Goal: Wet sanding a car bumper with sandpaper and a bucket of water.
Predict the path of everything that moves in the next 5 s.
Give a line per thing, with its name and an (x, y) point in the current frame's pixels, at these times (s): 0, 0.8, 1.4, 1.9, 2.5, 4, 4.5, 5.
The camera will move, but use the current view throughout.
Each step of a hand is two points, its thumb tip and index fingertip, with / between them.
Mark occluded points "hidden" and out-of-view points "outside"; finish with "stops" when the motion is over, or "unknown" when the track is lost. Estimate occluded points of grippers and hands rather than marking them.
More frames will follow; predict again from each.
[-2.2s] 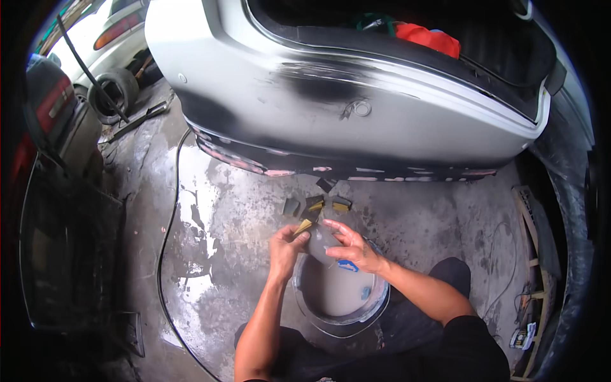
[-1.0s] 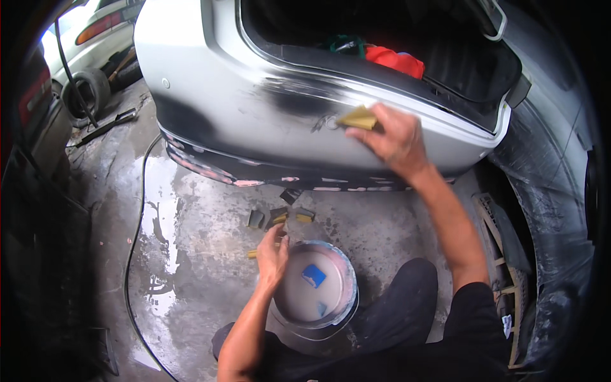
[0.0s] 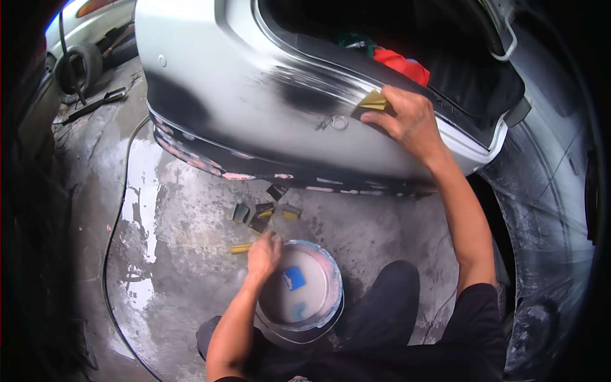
grey sandpaper with yellow backing: (371, 103) (336, 114) (325, 113) (342, 95) (293, 79) (306, 104) (314, 66) (340, 81)
right hand: (361, 114)/(376, 101) (349, 104)/(354, 106) (332, 106)/(336, 104) (342, 105)/(352, 91) (292, 93)/(303, 77) (295, 94)/(298, 84) (312, 86)/(317, 66) (346, 77)/(340, 62)

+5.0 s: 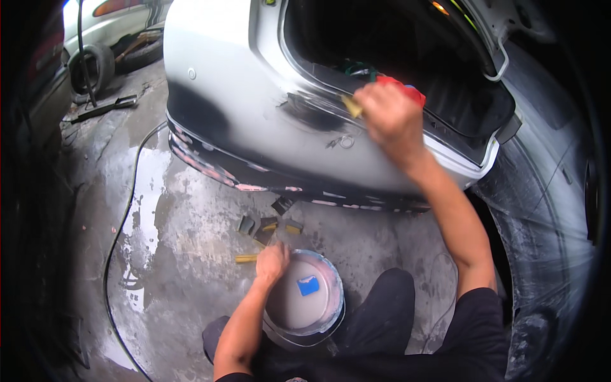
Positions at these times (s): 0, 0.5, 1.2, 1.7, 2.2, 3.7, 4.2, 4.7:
grey sandpaper with yellow backing: (352, 106) (346, 126) (354, 136) (355, 131) (352, 135) (348, 120) (335, 116) (345, 282)
right hand: (357, 103)/(353, 90) (327, 137)/(324, 114) (332, 146)/(328, 122) (340, 140)/(337, 115) (345, 142)/(340, 116) (339, 122)/(339, 101) (325, 125)/(320, 103) (341, 273)/(337, 269)

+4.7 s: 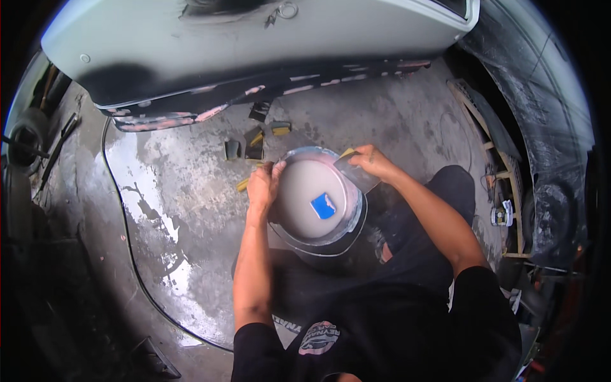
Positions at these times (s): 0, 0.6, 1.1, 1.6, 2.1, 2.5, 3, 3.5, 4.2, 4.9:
grey sandpaper with yellow backing: (355, 169) (350, 178) (386, 146) (474, 46) (472, 32) (471, 33) (466, 29) (472, 30) (460, 29) (465, 27)
blue-rimmed plastic bucket: (316, 198) (332, 189) (388, 151) (378, 153) (390, 150) stops
left hand: (282, 161)/(274, 166) (289, 183)/(291, 185) (344, 154)/(336, 155) (329, 165)/(316, 164) (329, 159)/(317, 161) (342, 143)/(327, 144) (344, 143)/(327, 142) (343, 139)/(329, 139) (346, 139)/(332, 143) (346, 138)/(333, 142)
right hand: (348, 161)/(342, 157) (344, 168)/(335, 168) (382, 137)/(375, 135) (474, 49)/(476, 41) (461, 31)/(459, 23) (464, 32)/(462, 23) (459, 31)/(456, 22) (466, 30)/(464, 24) (459, 32)/(458, 25) (460, 30)/(460, 22)

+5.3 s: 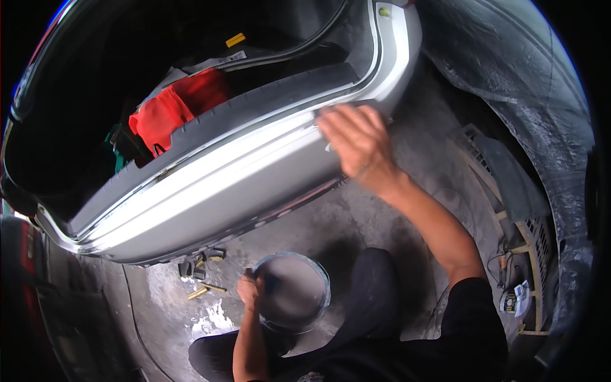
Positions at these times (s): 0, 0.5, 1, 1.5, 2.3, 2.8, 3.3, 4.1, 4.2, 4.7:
grey sandpaper with yellow backing: (349, 117) (356, 113) (352, 115) (353, 111) (335, 121) (305, 253) (290, 286) (299, 245) (296, 249) (357, 112)
left hand: (261, 269)/(253, 272) (261, 269)/(252, 272) (260, 269)/(253, 273) (261, 268)/(253, 271) (261, 269)/(253, 271) (260, 264)/(250, 257) (288, 284)/(288, 286) (286, 259)/(288, 250) (282, 250)/(284, 248) (198, 204)/(185, 185)
right hand: (326, 134)/(319, 120) (338, 126)/(329, 113) (325, 135)/(314, 120) (332, 128)/(322, 116) (320, 136)/(310, 122) (301, 235)/(294, 232) (291, 272)/(288, 269) (298, 250)/(293, 234) (295, 253)/(289, 235) (340, 122)/(329, 110)

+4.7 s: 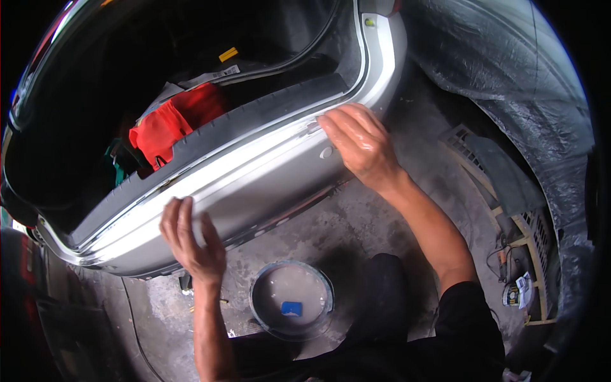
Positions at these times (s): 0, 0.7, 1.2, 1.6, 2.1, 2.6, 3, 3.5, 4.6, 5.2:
grey sandpaper with yellow backing: (351, 120) (345, 119) (347, 120) (348, 119) (344, 117) (343, 118) (363, 104) (334, 122) (319, 127) (323, 126)
left hand: (203, 212)/(190, 194) (186, 207)/(180, 188) (185, 208)/(180, 188) unknown
right hand: (335, 131)/(325, 119) (327, 134)/(320, 121) (327, 133)/(320, 120) (333, 131)/(324, 118) (329, 132)/(320, 119) (326, 136)/(316, 123) (345, 123)/(334, 117) (337, 122)/(334, 114) (318, 121)/(327, 118) (317, 124)/(329, 118)

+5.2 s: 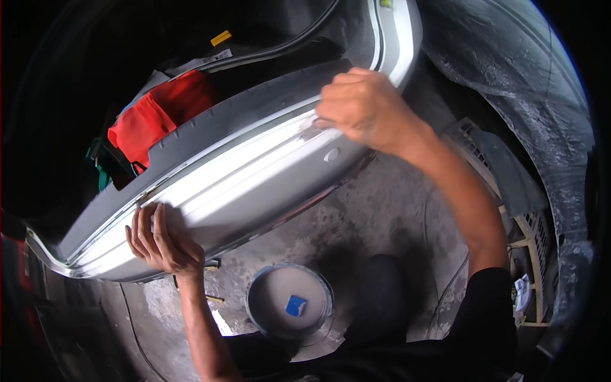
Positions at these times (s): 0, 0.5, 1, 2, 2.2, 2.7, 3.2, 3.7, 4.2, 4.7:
grey sandpaper with yellow backing: (325, 122) (328, 120) (315, 123) (354, 114) (347, 122) (347, 118) (361, 112) (358, 109) (352, 123) (362, 115)
right hand: (318, 120)/(333, 114) (320, 117)/(337, 113) (318, 117)/(329, 113) (328, 137)/(321, 115) (328, 140)/(319, 117) (331, 140)/(319, 117) (336, 132)/(327, 112) (335, 132)/(321, 113) (333, 138)/(325, 113) (345, 131)/(337, 115)

